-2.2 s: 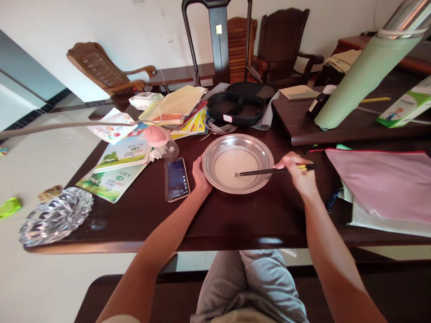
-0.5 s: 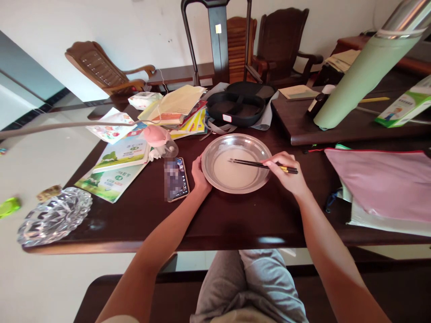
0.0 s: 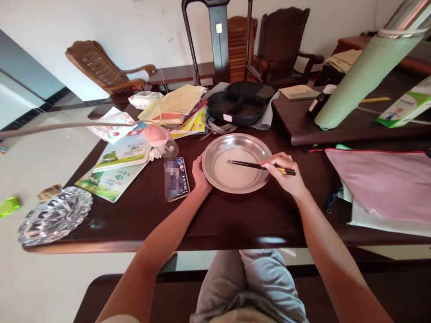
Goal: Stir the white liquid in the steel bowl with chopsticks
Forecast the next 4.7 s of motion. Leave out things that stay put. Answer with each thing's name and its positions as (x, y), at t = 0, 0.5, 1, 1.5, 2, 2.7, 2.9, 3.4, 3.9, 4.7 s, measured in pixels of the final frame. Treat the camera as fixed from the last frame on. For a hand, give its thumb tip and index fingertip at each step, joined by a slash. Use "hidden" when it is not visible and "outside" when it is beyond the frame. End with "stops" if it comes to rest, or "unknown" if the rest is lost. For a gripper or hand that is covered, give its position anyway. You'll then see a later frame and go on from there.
pair of black chopsticks with gold bands: (262, 167) (261, 169) (262, 169) (264, 171) (264, 171) (271, 165) (274, 171) (274, 171) (270, 170) (282, 165)
right hand: (263, 163)/(262, 170) (263, 165)/(260, 170) (265, 164)/(263, 170) (268, 163)/(265, 170) (269, 163)/(266, 170) (275, 158)/(270, 166) (281, 158)/(275, 171) (279, 158)/(274, 169) (275, 160)/(271, 169) (288, 153)/(279, 165)

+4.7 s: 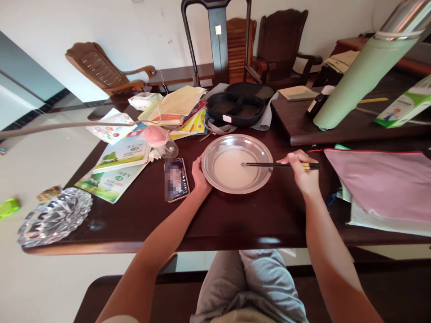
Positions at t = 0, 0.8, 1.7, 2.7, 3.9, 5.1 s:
pair of black chopsticks with gold bands: (281, 165) (264, 167) (261, 171) (257, 168) (272, 165) (264, 167)
right hand: (287, 154)/(278, 165) (268, 163)/(264, 169) (263, 165)/(262, 170) (258, 162)/(259, 171) (275, 151)/(268, 166) (266, 160)/(265, 168)

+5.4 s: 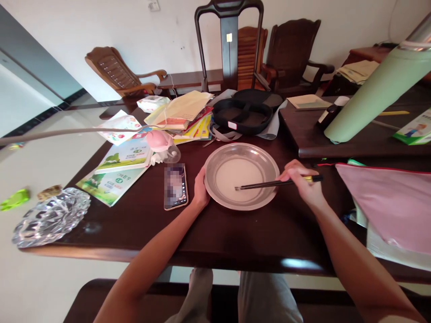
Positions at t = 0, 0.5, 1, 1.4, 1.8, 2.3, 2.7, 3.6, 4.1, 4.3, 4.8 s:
pair of black chopsticks with gold bands: (279, 183) (276, 183) (272, 183) (276, 184) (289, 181) (286, 182) (289, 178) (286, 174) (289, 176) (271, 181) (270, 179)
right hand: (283, 169)/(278, 183) (282, 171)/(277, 182) (277, 174)/(274, 184) (281, 172)/(277, 184) (293, 165)/(285, 181) (293, 166)/(286, 181) (296, 163)/(287, 178) (292, 163)/(285, 174) (295, 163)/(285, 176) (277, 173)/(273, 180) (277, 172)/(274, 180)

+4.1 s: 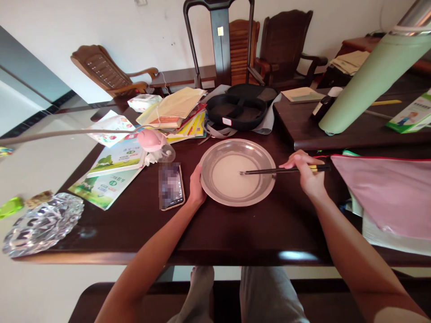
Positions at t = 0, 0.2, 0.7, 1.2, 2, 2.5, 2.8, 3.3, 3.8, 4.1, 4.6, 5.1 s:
pair of black chopsticks with gold bands: (284, 170) (266, 176) (266, 174) (266, 172) (276, 175) (272, 175) (284, 169) (286, 170) (285, 172) (277, 167) (280, 167) (285, 167)
right hand: (289, 157)/(281, 170) (271, 168)/(269, 175) (272, 167)/(270, 175) (269, 166)/(269, 174) (281, 162)/(276, 174) (279, 163)/(274, 173) (291, 155)/(283, 169) (290, 155)/(283, 170) (291, 156)/(282, 171) (282, 159)/(276, 170) (288, 160)/(283, 174) (288, 156)/(292, 161)

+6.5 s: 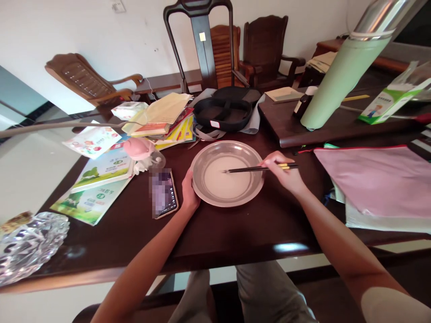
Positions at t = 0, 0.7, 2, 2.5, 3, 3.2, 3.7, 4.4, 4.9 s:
pair of black chopsticks with gold bands: (261, 169) (267, 171) (268, 166) (271, 167) (273, 167) (259, 176) (257, 175) (262, 168) (260, 169)
right hand: (266, 160)/(264, 169) (270, 157)/(267, 170) (272, 154)/(269, 166) (275, 153)/(271, 167) (276, 152)/(273, 167) (262, 163)/(261, 174) (262, 164)/(260, 174) (265, 160)/(260, 170) (263, 160)/(260, 170)

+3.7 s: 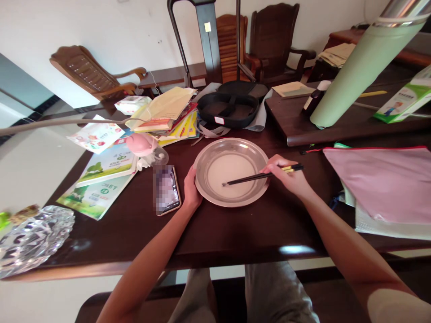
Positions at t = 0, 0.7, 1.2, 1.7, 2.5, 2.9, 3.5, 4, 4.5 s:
pair of black chopsticks with gold bands: (263, 175) (268, 168) (267, 169) (265, 170) (275, 172) (284, 168) (281, 172) stops
right hand: (269, 164)/(266, 173) (272, 160)/(266, 170) (270, 160)/(265, 169) (268, 162)/(264, 171) (279, 157)/(274, 172) (287, 152)/(280, 168) (286, 154)/(278, 171) stops

